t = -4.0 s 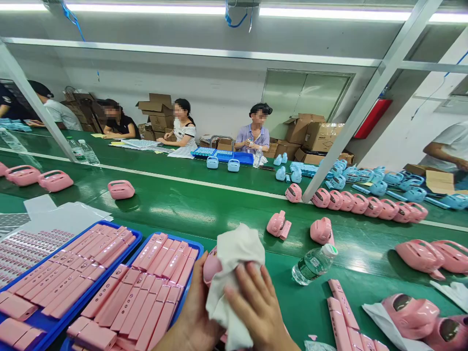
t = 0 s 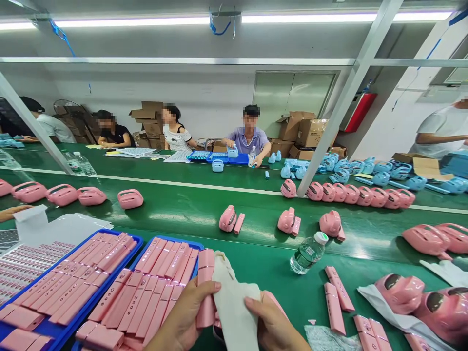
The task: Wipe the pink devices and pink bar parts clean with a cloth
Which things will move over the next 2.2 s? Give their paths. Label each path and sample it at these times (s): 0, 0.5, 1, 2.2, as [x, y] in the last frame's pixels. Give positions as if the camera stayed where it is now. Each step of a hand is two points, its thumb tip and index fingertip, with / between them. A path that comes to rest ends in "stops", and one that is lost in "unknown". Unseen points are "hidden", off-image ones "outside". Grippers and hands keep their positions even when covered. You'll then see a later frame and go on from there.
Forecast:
white cloth: [235, 307] [232, 292] [254, 283] [257, 283]
pink bar part: [206, 288] [200, 285] [207, 320] [247, 342]
left hand: [225, 283]/[225, 277] [221, 290]/[220, 275] [213, 333]/[229, 306] [249, 334]/[254, 326]
right hand: [245, 303]/[230, 298] [242, 304]/[231, 298] [269, 286]/[260, 297] [277, 267]/[258, 270]

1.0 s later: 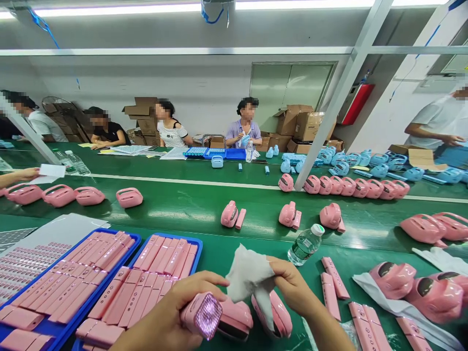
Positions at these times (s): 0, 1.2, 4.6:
white cloth: [250, 276] [252, 276] [312, 230]
pink bar part: [203, 314] [243, 333] hidden
left hand: [209, 326]/[224, 300] [244, 326]/[249, 318] unknown
right hand: [264, 279]/[256, 290] [272, 260]/[253, 264] [312, 234]/[314, 223]

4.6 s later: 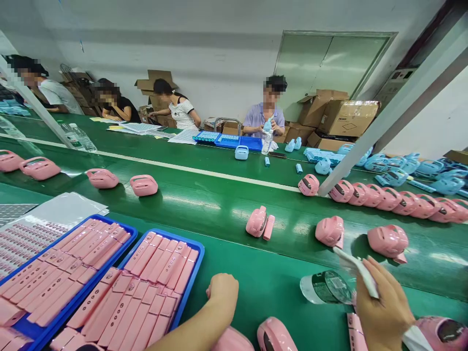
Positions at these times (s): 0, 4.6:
white cloth: [358, 270] outside
right hand: [357, 275]/[362, 261] outside

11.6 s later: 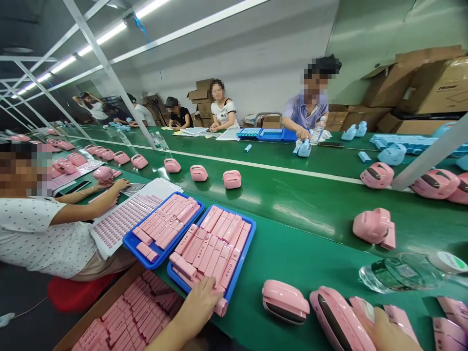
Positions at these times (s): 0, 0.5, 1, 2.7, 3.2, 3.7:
white cloth: [368, 312] [356, 304] [334, 288] [363, 281] [307, 283] [343, 275]
pink bar part: [221, 305] [247, 295] [315, 337] [311, 283] [301, 254] [309, 281]
left hand: [208, 306]/[223, 300] [248, 291]/[254, 277] [301, 257]/[350, 282] [312, 247]/[327, 278] [297, 237]/[322, 270] [304, 248]/[335, 294]

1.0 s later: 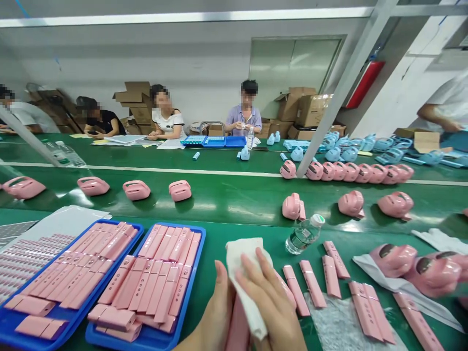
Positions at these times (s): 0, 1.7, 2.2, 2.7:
white cloth: [247, 273] [274, 255] [229, 278] [256, 258]
pink bar part: [238, 327] [231, 277] [226, 252] [236, 274]
left hand: [225, 255]/[265, 260] [231, 243]/[245, 266] [222, 237]/[242, 260] [232, 245]/[254, 277]
right hand: [244, 316]/[233, 278] [290, 237]/[281, 224] [229, 323]/[217, 300] [249, 276]/[244, 247]

